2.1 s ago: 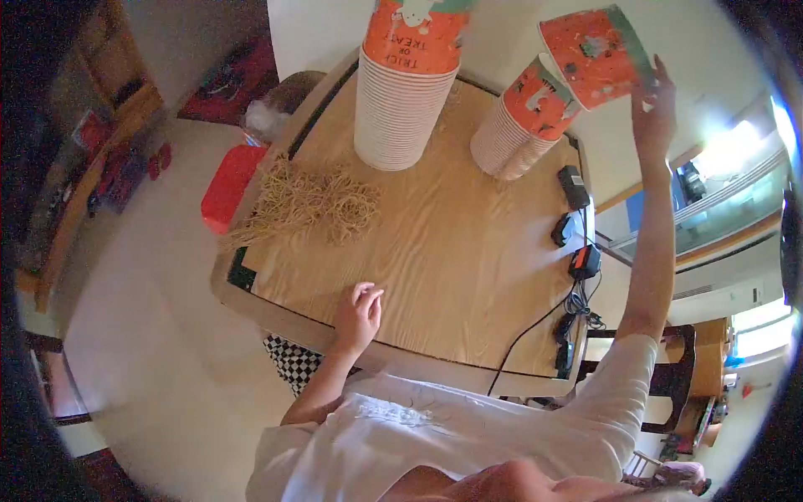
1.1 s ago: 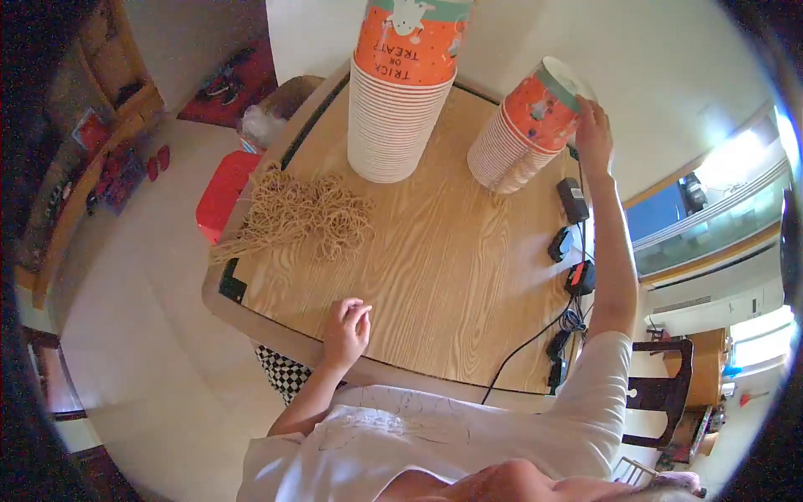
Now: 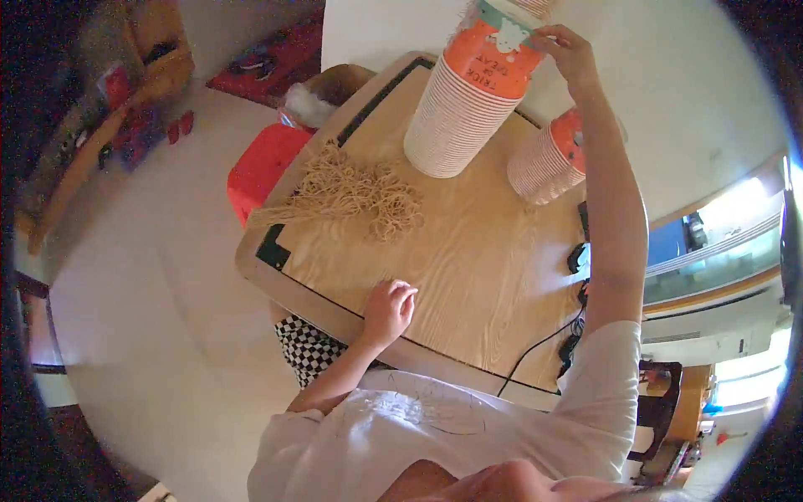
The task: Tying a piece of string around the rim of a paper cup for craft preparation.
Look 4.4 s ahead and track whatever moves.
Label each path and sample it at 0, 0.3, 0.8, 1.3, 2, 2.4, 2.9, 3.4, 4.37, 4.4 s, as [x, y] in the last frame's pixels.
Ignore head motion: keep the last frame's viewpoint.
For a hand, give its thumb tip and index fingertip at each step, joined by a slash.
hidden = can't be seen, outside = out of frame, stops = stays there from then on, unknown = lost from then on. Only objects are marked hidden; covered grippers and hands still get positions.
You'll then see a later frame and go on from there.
orange Halloween paper cup: [494, 50] [504, 46] [581, 24] [470, 262] [506, 226] [475, 192] [502, 202] [513, 206] stops
orange Halloween paper cup: hidden hidden hidden [406, 282] [435, 268] [424, 284] [458, 300] stops
left hand: [411, 298]/[412, 292] [414, 298]/[416, 292] [414, 297]/[415, 289] [433, 307]/[445, 298] [408, 308]/[411, 296] [432, 341]/[426, 338] [454, 334]/[457, 324] [384, 200]/[377, 197] [464, 286]/[464, 280] [458, 293]/[459, 288]
right hand: [533, 39]/[532, 33] [545, 35]/[546, 31] [657, 65]/[665, 51] [534, 267]/[540, 267] [563, 229]/[560, 228] [512, 213]/[500, 204] [535, 219]/[538, 212] [601, 252]/[602, 244] [503, 288]/[512, 256] [479, 300]/[488, 263]

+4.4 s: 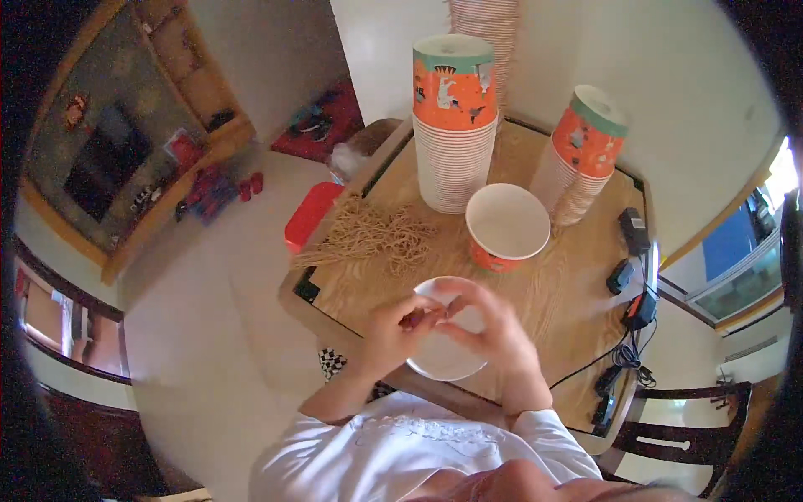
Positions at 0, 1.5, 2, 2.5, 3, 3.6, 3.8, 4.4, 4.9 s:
orange Halloween paper cup: [448, 333] [448, 333] [448, 333] [448, 333] [448, 333] [448, 333] [448, 333] [445, 339] [423, 362]
piece of tan twine: [440, 314] [446, 320] [452, 312] [453, 315] [464, 311] [462, 311] [457, 309] [432, 305] [442, 313]
left hand: [435, 317]/[434, 312] [436, 328]/[437, 288] [449, 318]/[442, 306] [454, 322]/[452, 308] [451, 319]/[448, 316] [452, 317]/[451, 313] [449, 316]/[448, 311] [432, 310]/[428, 309] [438, 315]/[436, 313]
right hand: [446, 323]/[449, 284] [457, 326]/[456, 314] [464, 321]/[465, 311] [467, 315]/[472, 310] [470, 314]/[474, 301] [466, 316]/[472, 303] [466, 314]/[473, 306] [464, 303]/[469, 301] [468, 343]/[474, 327]

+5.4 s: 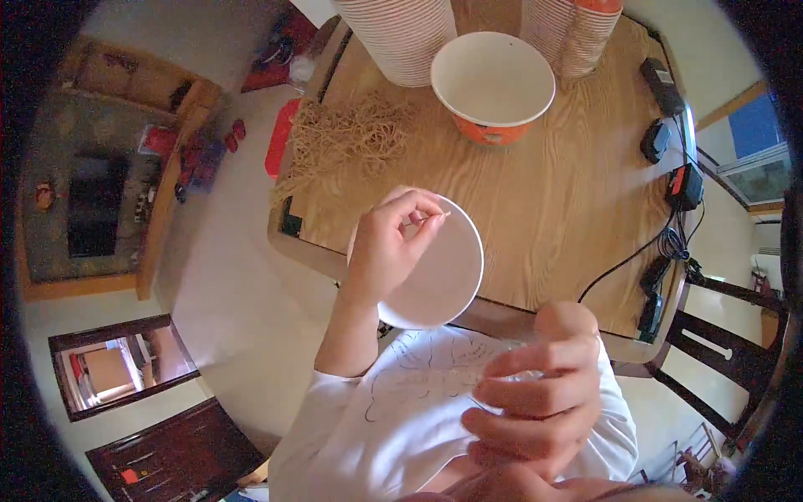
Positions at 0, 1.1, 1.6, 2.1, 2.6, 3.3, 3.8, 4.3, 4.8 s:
orange Halloween paper cup: [427, 264] [427, 264] [427, 264] [427, 264] [427, 264] [424, 254] [410, 254] stops
piece of tan twine: [440, 216] [309, 218] [439, 230] [438, 232] [436, 234] [380, 259] [365, 258] stops
left hand: [437, 218]/[434, 216] [302, 224]/[297, 222] [432, 234]/[427, 230] [431, 237]/[429, 236] [432, 235]/[428, 235] [467, 255]/[464, 247] [450, 236]/[448, 231] [452, 243]/[449, 236] [457, 239]/[456, 234]
right hand: [492, 455]/[478, 451] [488, 458]/[484, 452] [484, 244]/[477, 209] [453, 245]/[457, 228] [454, 243]/[459, 231] [499, 229]/[493, 218] [482, 236]/[469, 221] [484, 233]/[479, 220] [479, 237]/[478, 224]

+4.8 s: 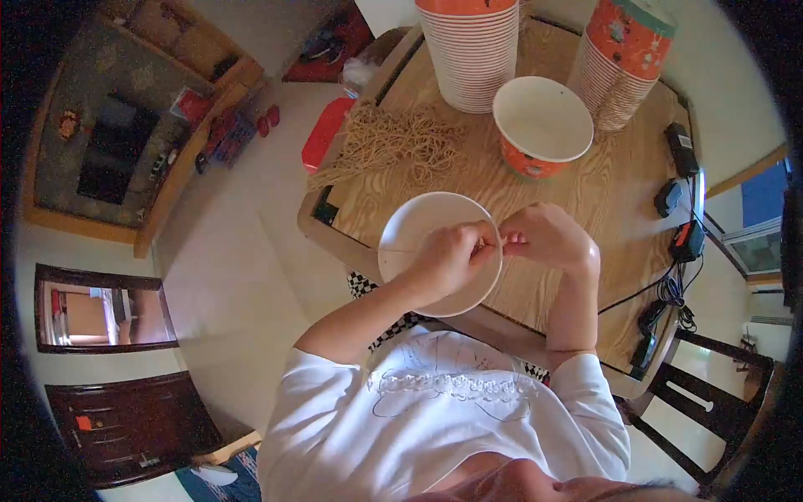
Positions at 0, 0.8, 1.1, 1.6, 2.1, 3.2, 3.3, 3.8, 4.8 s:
orange Halloween paper cup: [440, 254] [486, 294] [494, 296] [496, 301] [495, 302] [493, 298] stops
piece of tan twine: [401, 251] [491, 233] [491, 228] [502, 227] [502, 233] [473, 227] stops
left hand: [490, 248]/[489, 244] [479, 237]/[473, 227] [487, 230]/[485, 228] [497, 232]/[500, 236] [494, 230]/[498, 235] [462, 239]/[468, 234] [464, 238]/[470, 234] [476, 231]/[475, 225] [468, 220]/[474, 221]
right hand: [508, 251]/[508, 239] [513, 232]/[516, 227] [503, 228]/[508, 225] [506, 219]/[503, 205] [507, 225]/[507, 218] [491, 224]/[496, 219] [490, 224]/[495, 219] [493, 224]/[496, 219] [487, 225]/[490, 212]

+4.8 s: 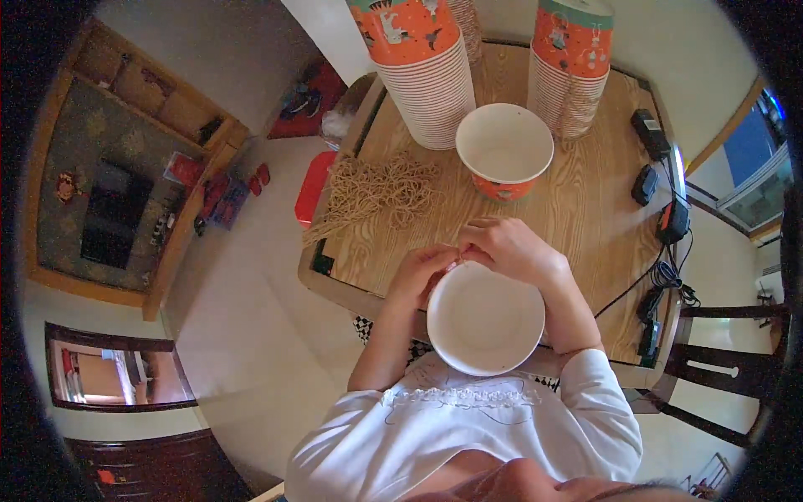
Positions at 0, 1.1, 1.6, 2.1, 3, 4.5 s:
left hand: [451, 253]/[457, 253] [451, 251]/[453, 249] [442, 248]/[441, 242] [458, 265]/[456, 252] [453, 264]/[448, 255] [451, 258]/[449, 255]

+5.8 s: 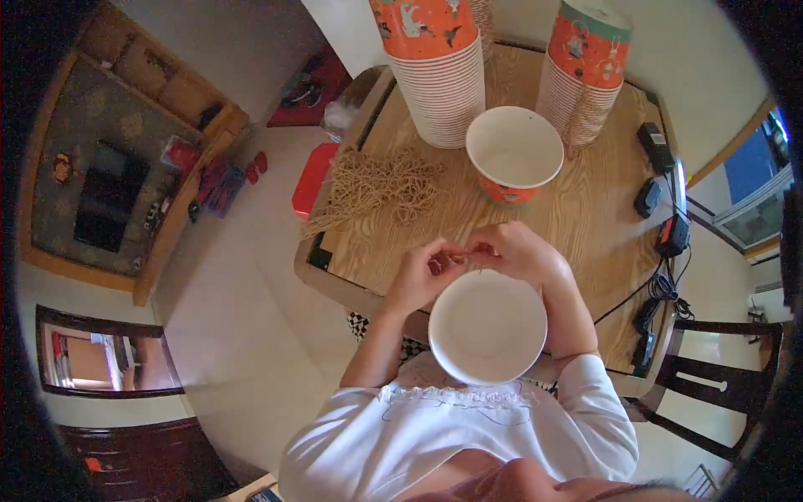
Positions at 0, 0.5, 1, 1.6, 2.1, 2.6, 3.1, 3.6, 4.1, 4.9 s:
piece of tan twine: [467, 257] [465, 260] [465, 259] [463, 259] [462, 260] [475, 258] [475, 257] [476, 263] [479, 269] [494, 269]
left hand: [458, 263]/[458, 257] [460, 264]/[457, 259] [458, 261]/[457, 256] [456, 262]/[458, 257] [455, 260]/[455, 257] [459, 259]/[460, 254] [469, 252]/[472, 251] [473, 251]/[475, 252] [474, 261]/[472, 251] [485, 267]/[483, 263]
right hand: [475, 260]/[474, 252] [475, 261]/[475, 252] [478, 261]/[476, 253] [474, 259]/[472, 255] [474, 261]/[474, 257] [483, 247]/[478, 242] [478, 254]/[472, 250] [480, 257]/[474, 253] [481, 271]/[481, 266] [485, 272]/[487, 263]

